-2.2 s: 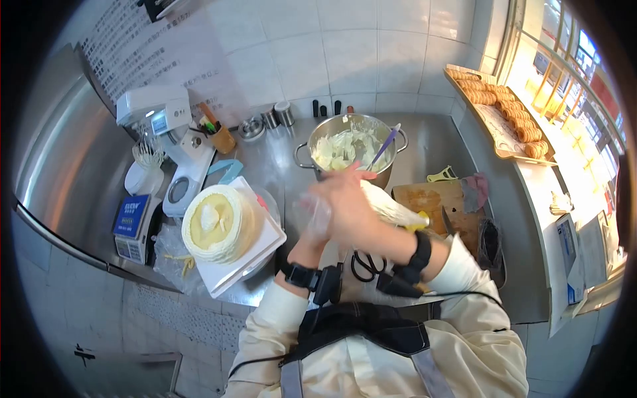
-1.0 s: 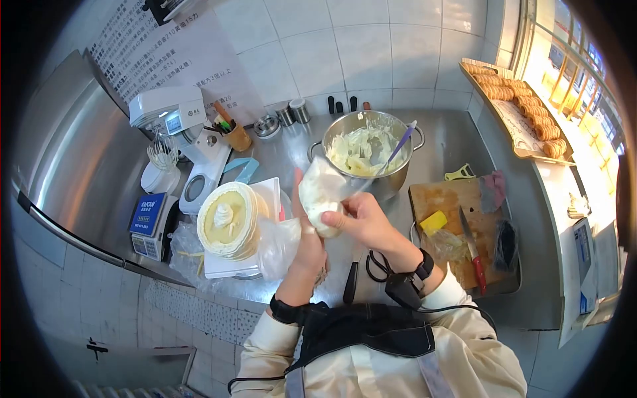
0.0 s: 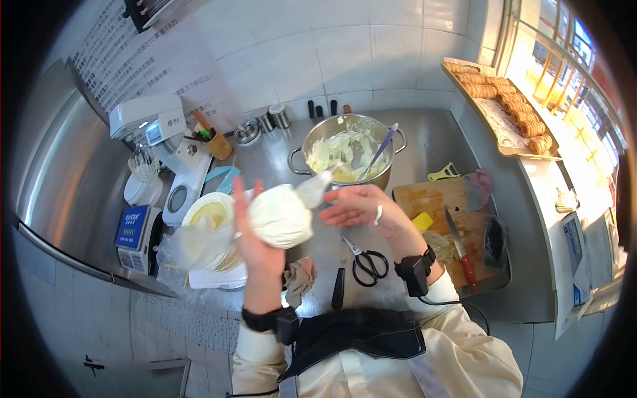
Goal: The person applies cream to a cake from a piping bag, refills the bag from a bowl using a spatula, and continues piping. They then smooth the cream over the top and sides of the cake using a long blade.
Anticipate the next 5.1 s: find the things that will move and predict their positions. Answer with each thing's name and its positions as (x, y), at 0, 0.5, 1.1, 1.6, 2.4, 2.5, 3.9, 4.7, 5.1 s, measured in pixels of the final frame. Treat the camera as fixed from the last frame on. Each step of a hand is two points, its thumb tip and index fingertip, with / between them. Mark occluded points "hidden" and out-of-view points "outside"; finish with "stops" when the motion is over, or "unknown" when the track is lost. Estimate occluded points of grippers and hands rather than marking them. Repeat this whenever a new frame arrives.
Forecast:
piping bag of cream: (279, 216) (249, 213) (270, 201) (289, 190) (270, 206) (267, 204) (312, 230) (303, 231) (303, 190)
left hand: (236, 200)/(240, 180) (201, 206)/(205, 177) (227, 184)/(228, 164) (257, 175)/(259, 152) (228, 188)/(232, 164) (224, 186)/(230, 163) (285, 207)/(303, 201) (279, 213)/(281, 190) (307, 190)/(294, 165)
right hand: (340, 196)/(327, 205) (387, 143)/(393, 117) (390, 167)/(391, 131) (311, 242)/(283, 200) (364, 216)/(369, 178) (369, 220)/(379, 187) (352, 206)/(346, 219) (311, 234)/(312, 230) (318, 232)/(328, 176)

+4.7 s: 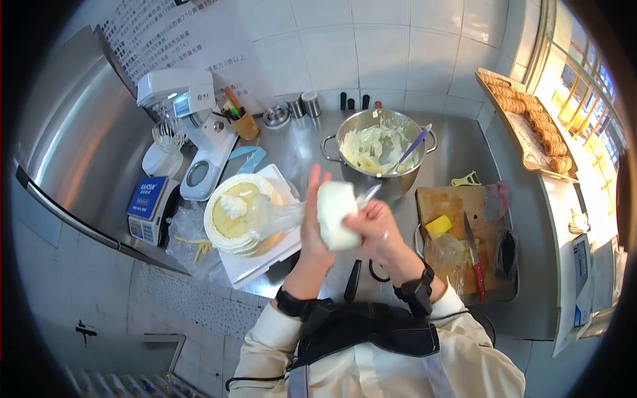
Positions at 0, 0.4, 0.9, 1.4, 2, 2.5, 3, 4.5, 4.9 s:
piping bag of cream: (336, 214) (345, 173) (315, 182) (270, 167) (248, 171) (286, 128) (250, 171) (243, 147) (285, 132)
left hand: (315, 193)/(317, 171) (349, 173)/(338, 147) (383, 251)/(383, 230) (141, 230)/(143, 215) (222, 261)/(249, 259) (207, 265)/(231, 258) (225, 268)/(256, 265) (197, 258)/(223, 253) (204, 264)/(232, 260)
right hand: (346, 218)/(347, 214) (356, 215)/(373, 162) (337, 159)/(327, 142) (282, 113)/(273, 144) (241, 124)/(245, 145) (310, 72)/(284, 89) (257, 130)/(247, 156) (240, 113)/(241, 135) (302, 82)/(285, 105)

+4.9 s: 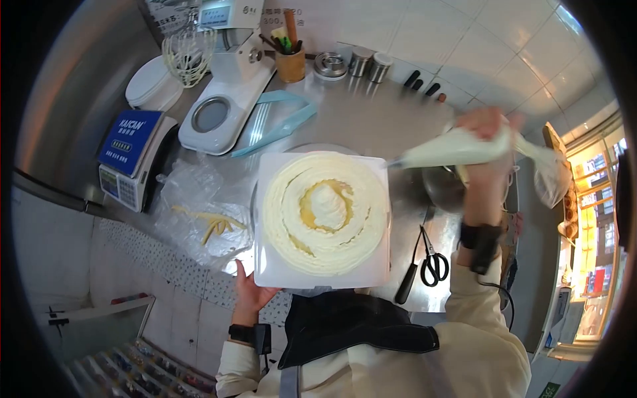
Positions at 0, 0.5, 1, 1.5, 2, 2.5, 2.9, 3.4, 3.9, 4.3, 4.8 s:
piping bag of cream: (466, 147) (447, 210) (399, 231) (398, 229) (432, 212) (436, 193) (426, 194) (412, 180) (393, 158) (443, 188) (501, 238)
frosted cake on square white board: (324, 212) (330, 211) (333, 203) (330, 196) (335, 205) (332, 208) (329, 211) (321, 208) (316, 204) (316, 202) (321, 198)
metal cake turntable: (317, 215) (319, 216) (312, 224) (312, 223) (324, 218) (321, 213) (323, 214) (322, 214) (323, 212) (327, 215) (372, 213)
left hand: (232, 260)/(271, 254) (243, 263)/(273, 256) (265, 263)/(303, 256) (263, 262)/(308, 256) (229, 258)/(261, 251) (251, 264)/(291, 260) (221, 254)/(260, 245) (229, 261)/(267, 260) (233, 263)/(271, 252) (246, 264)/(285, 257) (237, 261)/(269, 249)
right hand: (520, 116)/(495, 126) (508, 179)/(485, 197) (452, 187)/(412, 226) (436, 181)/(407, 224) (474, 167)/(452, 205) (476, 150)/(454, 185) (450, 143)/(437, 188) (437, 125)/(424, 170) (409, 103)/(397, 144) (494, 145)/(468, 182) (545, 222)/(527, 236)

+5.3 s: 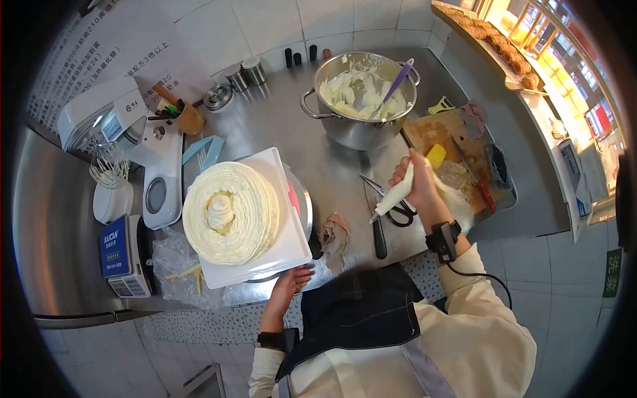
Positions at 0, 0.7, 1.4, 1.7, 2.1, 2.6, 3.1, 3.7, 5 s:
piping bag of cream: (403, 187) (410, 158) stops
frosted cake on square white board: (230, 213) (230, 213) (230, 213) (230, 213) (230, 213) (230, 213) (239, 216) (243, 216) (236, 208)
metal cake turntable: (291, 214) (291, 214) (291, 214) (291, 214) (291, 214) (291, 214) (250, 215) (250, 222) (260, 222)
long black-handled palette knife: (375, 214) (375, 214) (375, 205) (365, 219) (350, 241) (386, 266) (328, 215) (280, 197) (288, 208)
crumpled grey-pink cloth: (334, 240) (347, 230) (339, 227) (330, 221) (334, 221) (329, 222) (334, 233) stops
left hand: (289, 268)/(301, 266) (339, 224)/(339, 228) (324, 221)/(325, 219) (329, 237)/(324, 232) (345, 239)/(342, 224) (348, 244)/(342, 220) (219, 288)/(230, 279) (213, 293)/(225, 272) (210, 281)/(228, 266)
right hand: (414, 147)/(409, 164) (352, 194)/(353, 181) (374, 227)/(382, 212) (390, 244)/(389, 232) (357, 253)/(362, 248) (403, 282)/(408, 279) (389, 224)/(377, 214) (330, 191)/(318, 192) (332, 206)/(324, 201)

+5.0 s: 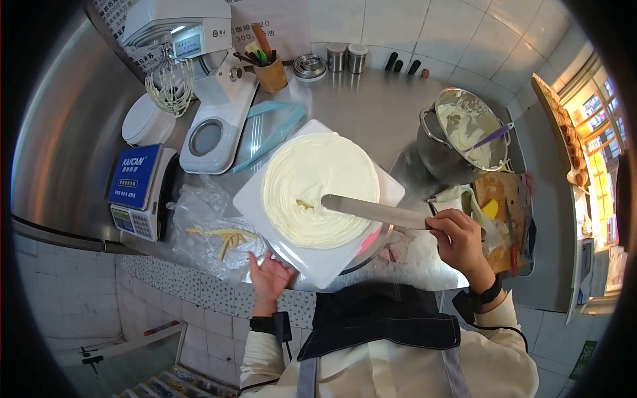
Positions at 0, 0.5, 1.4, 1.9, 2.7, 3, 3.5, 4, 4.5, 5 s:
frosted cake on square white board: (320, 190) (317, 198) (332, 190) (317, 194) (332, 200) (333, 195) (329, 202) (314, 224) (315, 220) (306, 214)
metal cake turntable: (336, 214) (330, 208) (321, 214) (329, 213) (317, 215) (317, 218) (308, 222) (287, 262) (304, 267) (322, 273)
long black-handled palette knife: (388, 214) (396, 208) (394, 206) (387, 210) (384, 210) (374, 216) (394, 180) (249, 287) (247, 278) (256, 274)
left hand: (247, 254)/(275, 244) (257, 254)/(286, 246) (284, 257)/(321, 255) (264, 256)/(296, 249) (277, 256)/(313, 251) (260, 256)/(301, 250) (253, 259)/(276, 249) (274, 276)/(307, 263) (286, 277)/(321, 257) (259, 272)/(292, 251)
right hand: (435, 229)/(434, 223) (441, 227)/(440, 220) (440, 224)/(439, 218) (435, 226)/(433, 221) (435, 226)/(431, 220) (426, 228)/(422, 222) (473, 172)/(463, 162) (248, 288)/(243, 291) (244, 276)/(240, 284) (254, 271)/(250, 278)

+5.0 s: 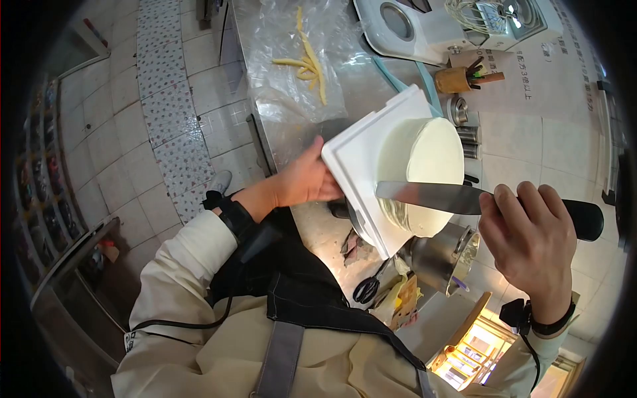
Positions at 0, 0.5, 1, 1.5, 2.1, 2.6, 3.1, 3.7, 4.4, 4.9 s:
frosted cake on square white board: (421, 177) (425, 179) (429, 186) (424, 195) (418, 194) (416, 193) (418, 195) (417, 190) (421, 179) (427, 179)
metal cake turntable: (358, 214) (359, 179) (359, 194) (360, 192) (357, 166) (356, 162) (353, 177) (349, 195) (360, 222) (357, 184)
long black-handled palette knife: (478, 201) (486, 197) (484, 214) (480, 225) (487, 209) (474, 220) (479, 207) (475, 217) (478, 213) (483, 217)
left hand: (316, 132)/(353, 164) (329, 149)/(355, 181) (314, 106)/(355, 128) (309, 115)/(357, 138) (329, 135)/(355, 171) (332, 134)/(356, 167) (336, 159)/(355, 190) (325, 113)/(358, 142) (325, 152)/(354, 182) (324, 150)/(353, 190)
right hand: (501, 210)/(505, 214) (505, 206)/(509, 212) (503, 225)/(508, 229) (498, 238)/(502, 238) (505, 226)/(507, 230) (494, 227)/(500, 234) (503, 219)/(505, 215) (498, 228)/(500, 229) (500, 223)/(505, 229) (501, 227)/(506, 232)

